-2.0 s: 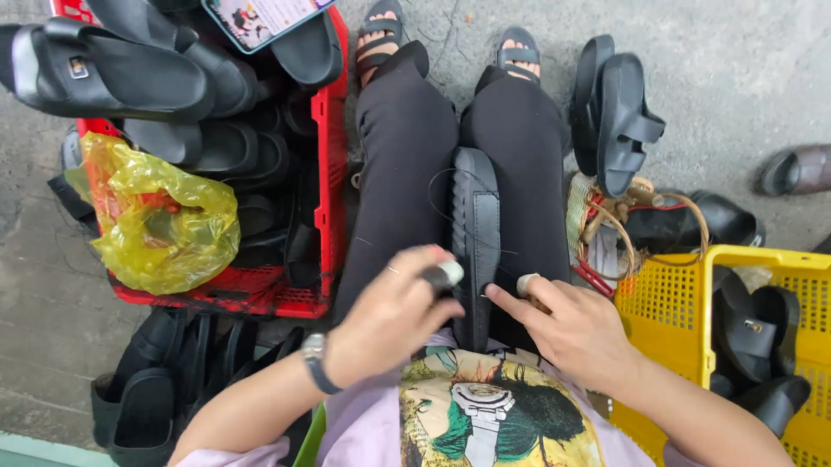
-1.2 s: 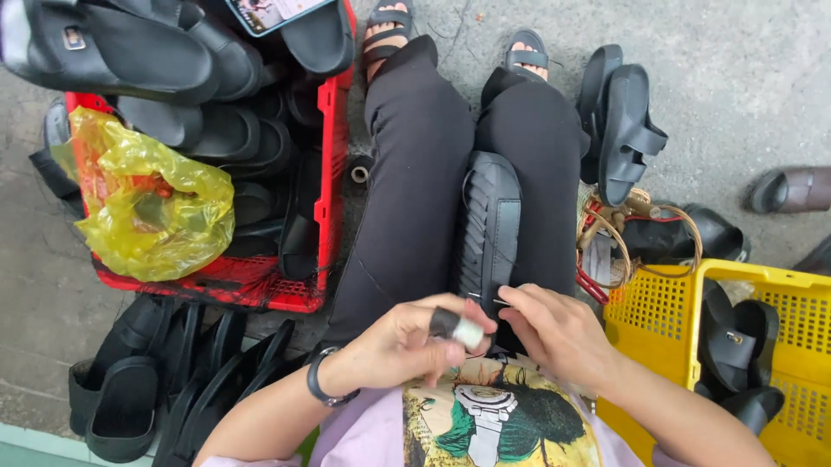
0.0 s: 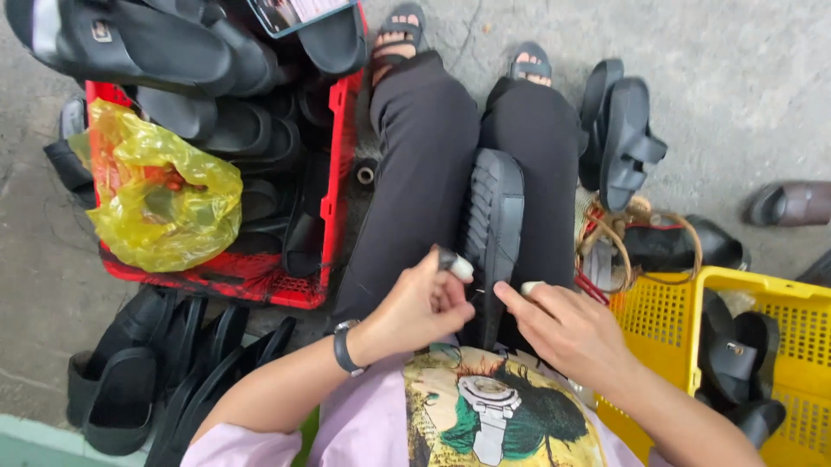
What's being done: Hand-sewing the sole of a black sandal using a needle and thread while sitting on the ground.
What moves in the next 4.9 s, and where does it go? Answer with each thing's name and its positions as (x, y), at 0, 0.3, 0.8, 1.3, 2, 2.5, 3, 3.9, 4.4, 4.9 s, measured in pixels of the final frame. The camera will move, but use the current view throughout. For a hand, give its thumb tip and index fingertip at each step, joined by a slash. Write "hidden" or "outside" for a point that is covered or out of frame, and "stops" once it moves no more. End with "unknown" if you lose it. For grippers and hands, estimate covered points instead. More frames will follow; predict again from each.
wooden-handled sewing awl: (522, 297) (535, 332) (813, 244) (567, 339) (540, 301) (540, 308) (519, 299) (525, 322) (544, 300) (514, 299)
thin black thread: (448, 285) (394, 290) (521, 304) (567, 286) hidden hidden (345, 254) (391, 278) (410, 255) (375, 258)
left hand: (470, 314)/(466, 281) (486, 324)/(483, 327) (480, 323)/(472, 323) (480, 247)/(498, 258) (478, 309)/(468, 257) (482, 314)/(475, 256) (480, 312)/(473, 258) (494, 320)/(480, 300) (454, 294)/(461, 253) (477, 312)/(469, 260)
right hand: (523, 316)/(506, 291) (561, 343)/(532, 319) (787, 279)/(761, 282) (542, 335)/(529, 324) (540, 316)/(509, 283) (547, 326)/(511, 289) (511, 313)/(501, 287) (547, 332)/(528, 309) (541, 310)/(512, 281) (510, 312)/(497, 288)

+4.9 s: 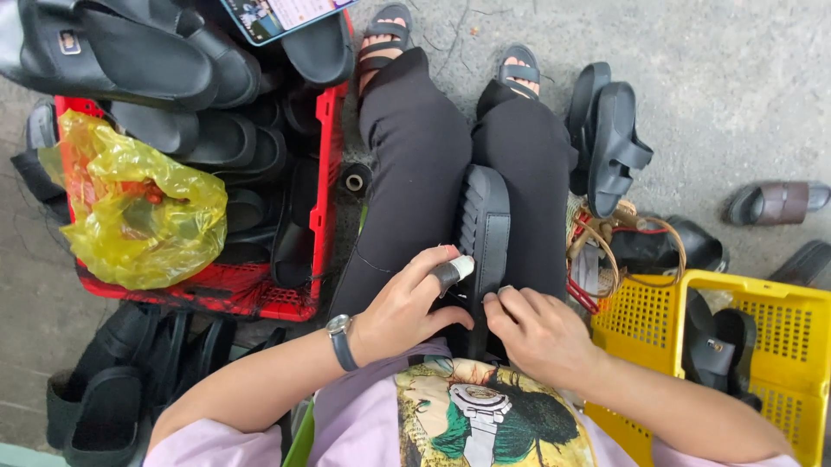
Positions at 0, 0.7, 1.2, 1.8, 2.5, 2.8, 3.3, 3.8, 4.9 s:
black sandal: (484, 257) (484, 252) (484, 251) (481, 251) (483, 250) (486, 248) (488, 244) (500, 247) (488, 251)
wooden-handled sewing awl: (506, 304) (527, 304) (501, 301) (519, 316) (571, 294) (523, 303) (569, 293) (540, 319) (505, 297)
thin black thread: (371, 265) (371, 265) (358, 304) (384, 289) (389, 286) (395, 284) (550, 252) hidden (369, 290)
left hand: (469, 318)/(461, 266) (469, 324)/(463, 260) (452, 339)/(463, 308) (477, 317)/(483, 314) (495, 316)/(473, 319) (486, 321)/(478, 324) (458, 322)/(446, 322) (457, 165)/(453, 210) (459, 333)/(469, 318)
right hand: (503, 316)/(490, 292) (531, 317)/(492, 291) (499, 315)/(498, 285) (541, 331)/(516, 308) (578, 307)/(578, 297) (531, 313)/(526, 301) (583, 318)/(578, 267) (514, 312)/(505, 301) (505, 309)/(504, 282)

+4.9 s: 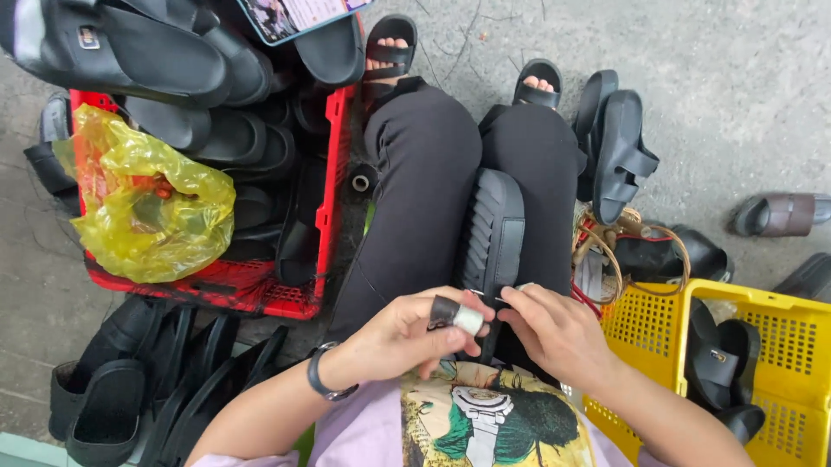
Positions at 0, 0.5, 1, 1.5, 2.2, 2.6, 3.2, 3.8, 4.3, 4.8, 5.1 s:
wooden-handled sewing awl: (509, 302) (531, 330) (621, 275) (549, 321) (516, 287) (516, 292) (584, 305) (547, 297) (531, 299) (517, 296) (511, 289)
thin black thread: (379, 293) (385, 282) (522, 288) hidden hidden (373, 282) (385, 276) (459, 284) (374, 268) (374, 268) (372, 283)
left hand: (465, 338)/(475, 323) (487, 316)/(495, 313) (479, 326)/(447, 298) (484, 163)/(476, 214) (479, 309)/(479, 244) (468, 330)/(478, 315) (496, 310)/(480, 295) (434, 292)/(436, 261) (480, 312)/(479, 249) (478, 314)/(466, 270) (464, 328)/(472, 315)
right hand: (509, 315)/(509, 288) (561, 337)/(528, 311) (614, 299)/(618, 272) (525, 306)/(513, 302) (520, 304)/(502, 276) (511, 307)/(509, 281) (585, 332)/(550, 296) (545, 308)/(515, 277) (536, 315)/(508, 274) (510, 308)/(500, 284) (515, 302)/(512, 276)

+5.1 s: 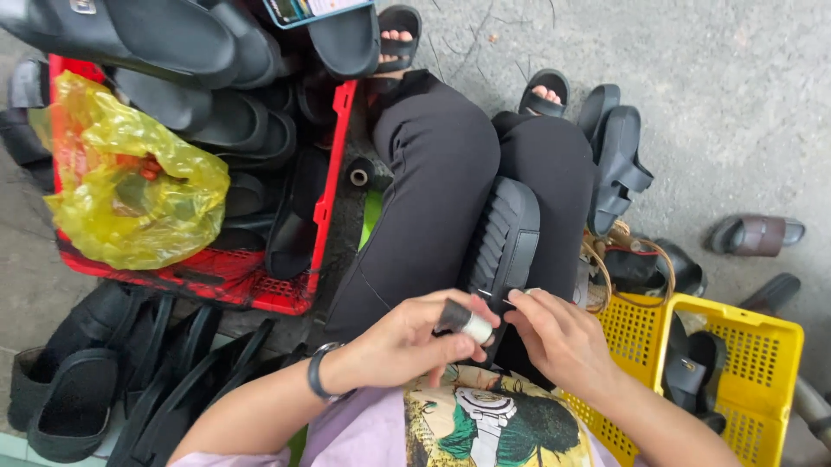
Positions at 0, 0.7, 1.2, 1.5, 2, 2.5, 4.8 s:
black sandal: (504, 265) (505, 266) (509, 269) (531, 272) (531, 272) (505, 267) hidden
wooden-handled sewing awl: (514, 305) (517, 320) (544, 306) (563, 341) (548, 300) (530, 297) hidden
left hand: (471, 345)/(480, 333) (489, 323)/(485, 327) (486, 315)/(480, 315) (512, 255)/(521, 259) (475, 275)/(490, 224) (478, 302)/(484, 244) unknown
right hand: (516, 317)/(517, 293) (539, 336)/(524, 311) (534, 332)/(542, 281) (539, 337)/(529, 326) (542, 305)/(519, 275) (530, 306)/(506, 273) unknown

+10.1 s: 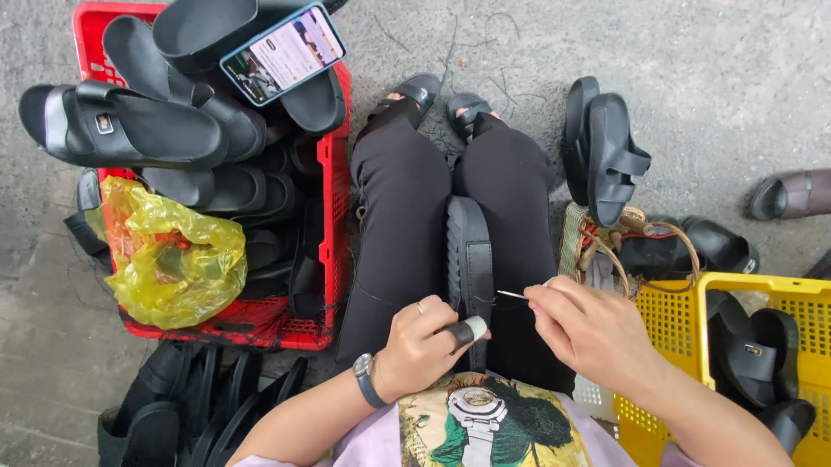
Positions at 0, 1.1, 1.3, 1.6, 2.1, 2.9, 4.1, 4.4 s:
wooden-handled sewing awl: (530, 298) (590, 296) (655, 240) (543, 341) (528, 297) (510, 293) (521, 320) (610, 301)
thin black thread: (383, 298) (520, 308) (523, 277) (492, 276) (435, 274) hidden (369, 279) (374, 283)
left hand: (483, 328)/(458, 339) (490, 327)/(464, 328) (460, 323)/(436, 305) (449, 281)/(474, 286) (366, 209)/(364, 191) (465, 346)/(456, 325) (467, 318)/(471, 315) (475, 329)/(459, 323)
right hand: (544, 303)/(535, 289) (637, 310)/(620, 308) (654, 290)/(655, 302) (524, 340)/(512, 332) (520, 307)/(493, 284) (507, 300)/(489, 280) (545, 324)/(519, 306) (612, 330)/(608, 303)

